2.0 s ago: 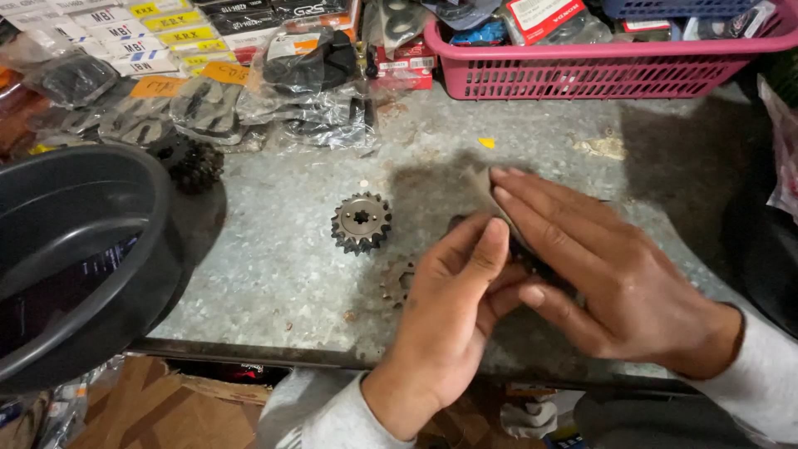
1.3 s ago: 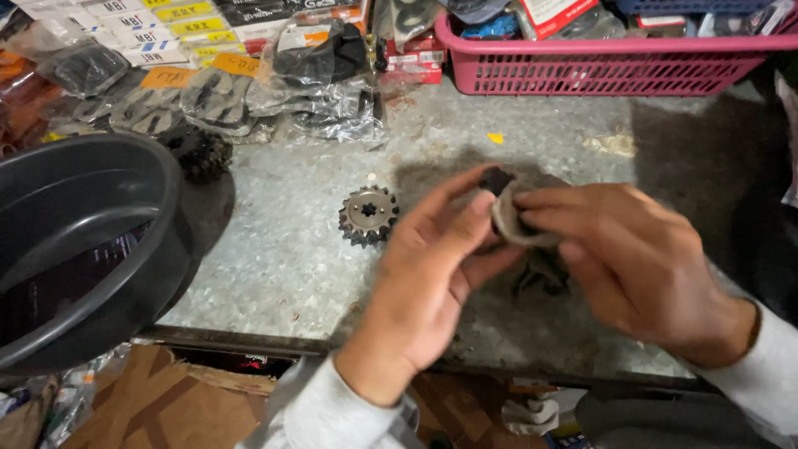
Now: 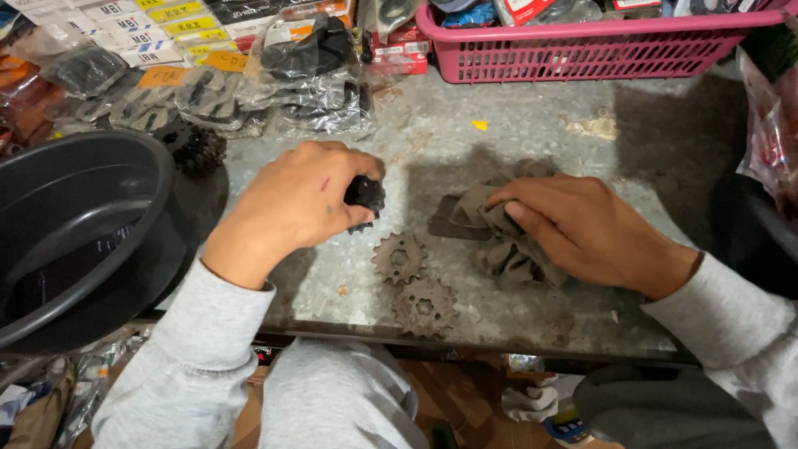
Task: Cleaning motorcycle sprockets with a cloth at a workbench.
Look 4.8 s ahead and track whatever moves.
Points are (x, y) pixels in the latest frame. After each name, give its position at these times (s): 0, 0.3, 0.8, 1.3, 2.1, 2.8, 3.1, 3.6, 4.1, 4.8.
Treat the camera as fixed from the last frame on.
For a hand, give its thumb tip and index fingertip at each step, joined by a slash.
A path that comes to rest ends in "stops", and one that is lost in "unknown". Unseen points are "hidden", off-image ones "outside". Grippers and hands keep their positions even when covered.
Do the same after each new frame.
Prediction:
left hand: (361, 219)/(370, 176) (362, 216)/(370, 176) (360, 225)/(382, 180) (361, 225)/(372, 199) (362, 223)/(371, 200) (361, 223)/(379, 195) (356, 222)/(376, 199) (363, 221)/(374, 195) (371, 224)/(369, 198) (360, 223)/(376, 184)

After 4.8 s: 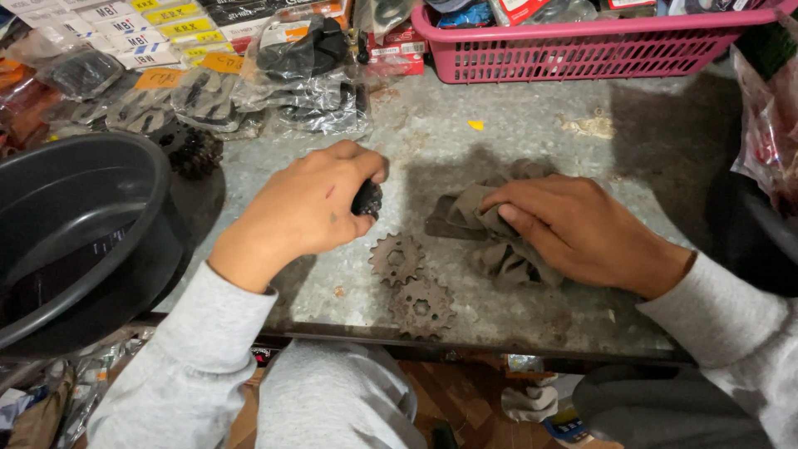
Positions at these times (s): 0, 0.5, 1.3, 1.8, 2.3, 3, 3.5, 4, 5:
black sprocket: (363, 197) (365, 198) (365, 195) (358, 195) (358, 195) (332, 203) (287, 259) (284, 264) (284, 264)
left hand: (356, 221)/(371, 182) (358, 214)/(374, 186) (381, 212)/(382, 165) (382, 284)/(417, 258) (358, 229)/(367, 159) (326, 226)/(339, 195) (291, 288)/(305, 238) (343, 240)/(364, 164) (350, 227)/(373, 193)

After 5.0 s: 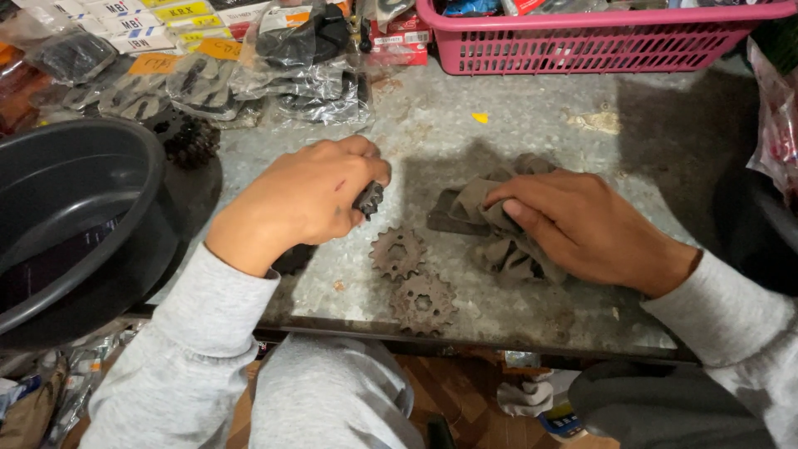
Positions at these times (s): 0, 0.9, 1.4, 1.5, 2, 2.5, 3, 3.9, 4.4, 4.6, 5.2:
grey-brown cleaning cloth: (507, 224) (507, 223) (506, 223) (505, 223) (519, 216) (505, 227) (506, 228) (522, 219) (524, 23) (479, 139) (389, 78)
grey-brown metal sprocket: (398, 251) (398, 251) (398, 251) (398, 251) (409, 256) (400, 270) (392, 283) (479, 184) (470, 96) (450, 130) (405, 122)
left hand: (349, 219)/(374, 184) (345, 217)/(377, 186) (367, 275)/(399, 233) (368, 263)/(393, 239) (395, 281)/(418, 213) (397, 251)/(402, 216) (361, 288)/(397, 246) (484, 228)/(524, 142) (453, 106)/(459, 107) (418, 100)/(431, 108) (373, 93)/(418, 71)
right hand: (512, 209)/(492, 203) (512, 208)/(492, 204) (511, 207)/(488, 203) (510, 208)/(489, 204) (542, 161)/(512, 168) (512, 192)/(493, 187) (520, 195)/(500, 188) (539, 160)/(527, 164) outside (466, 79)/(428, 66) (424, 138)/(399, 66)

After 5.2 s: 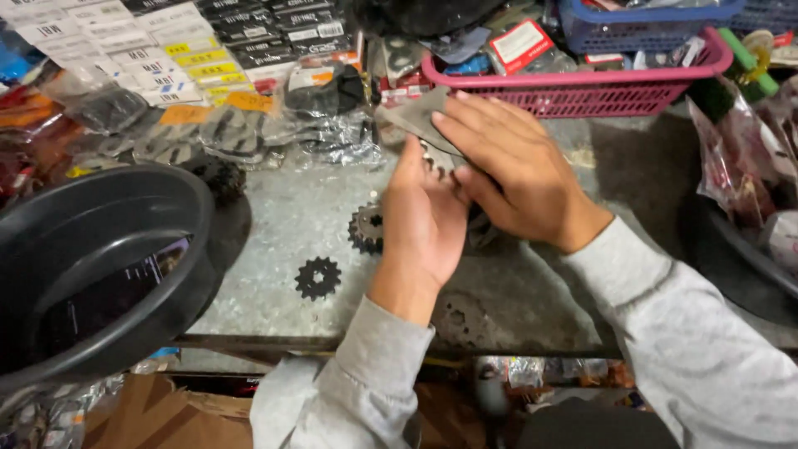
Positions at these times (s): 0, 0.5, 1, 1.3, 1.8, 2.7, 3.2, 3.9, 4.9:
grey-brown cleaning cloth: (430, 127) (456, 120) (493, 134) (507, 129) (516, 155) (500, 151) (469, 126) (475, 118) (453, 124)
grey-brown metal sprocket: (439, 160) (465, 158) (479, 154) (487, 148) (485, 153) (483, 152) (466, 154) (481, 146) (448, 151)
left hand: (408, 137)/(442, 120) (437, 136)/(463, 133) (461, 139)/(485, 133) (459, 131)/(491, 116) (469, 123)/(512, 115) (459, 133)/(504, 122) (427, 122)/(469, 111) (448, 128)/(494, 105) (404, 130)/(454, 107)
right hand: (456, 172)/(439, 119) (485, 158)/(459, 110) (483, 165)/(466, 102) (494, 136)/(499, 92) (502, 162)/(489, 132) (504, 166)/(490, 113) (507, 162)/(485, 130) (495, 176)/(484, 110) (493, 193)/(465, 135)

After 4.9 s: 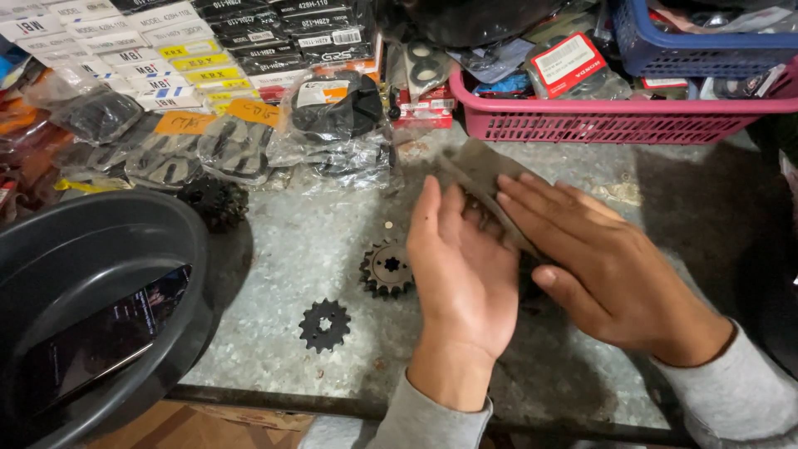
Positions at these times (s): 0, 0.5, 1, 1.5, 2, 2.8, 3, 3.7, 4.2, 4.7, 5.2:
grey-brown cleaning cloth: (489, 185) (501, 215) (558, 212) (527, 211) (494, 189) (513, 217) (502, 205) (542, 210) (584, 232) (576, 276) (560, 277)
grey-brown metal sprocket: (480, 212) (491, 222) (530, 196) (512, 217) (505, 214) (492, 209) (488, 208) (530, 222) (587, 269) (428, 272) (411, 262)
left hand: (428, 186)/(487, 155) (456, 182)/(510, 163) (511, 199)/(529, 162) (487, 202)/(489, 184) (450, 186)/(516, 162) (471, 188)/(552, 167) (439, 180)/(517, 154) (492, 198)/(538, 201) (576, 273)/(585, 239) (437, 298)/(433, 233) (406, 292)/(418, 238)
right hand: (536, 274)/(503, 198) (522, 283)/(494, 199) (563, 222)/(551, 151) (542, 248)/(534, 196) (528, 318)/(485, 203) (521, 292)/(506, 175) (519, 291)/(509, 175) (550, 250)/(530, 176) (606, 219)/(585, 223) (611, 203)/(615, 225) (584, 212)/(583, 224)

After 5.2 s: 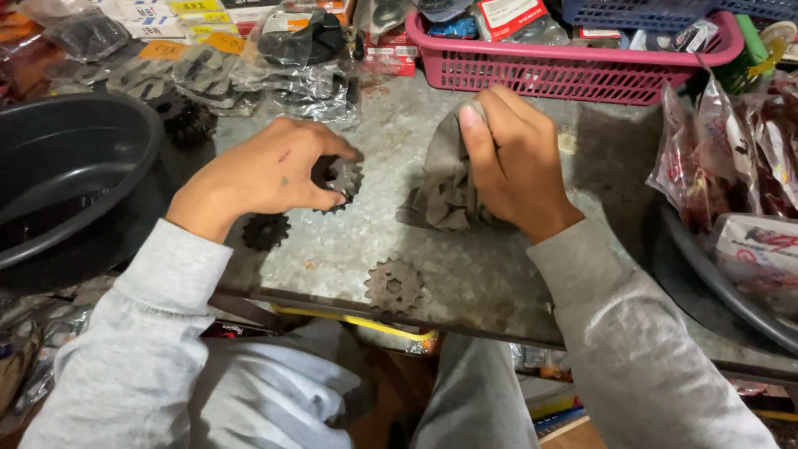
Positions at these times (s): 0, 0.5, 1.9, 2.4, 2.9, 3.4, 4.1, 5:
grey-brown metal sprocket: (338, 176) (338, 175) (347, 185) (347, 187) (348, 188) stops
left hand: (330, 201)/(348, 156) (328, 201)/(347, 155) (333, 205)/(353, 178) (333, 208)/(354, 181) (330, 208)/(350, 183) (333, 202)/(357, 177) (324, 199)/(352, 177) (318, 187)/(323, 190)
right hand: (467, 114)/(472, 130) (457, 118)/(462, 138) (453, 122)/(464, 151) (453, 121)/(463, 150) (454, 121)/(466, 154) stops

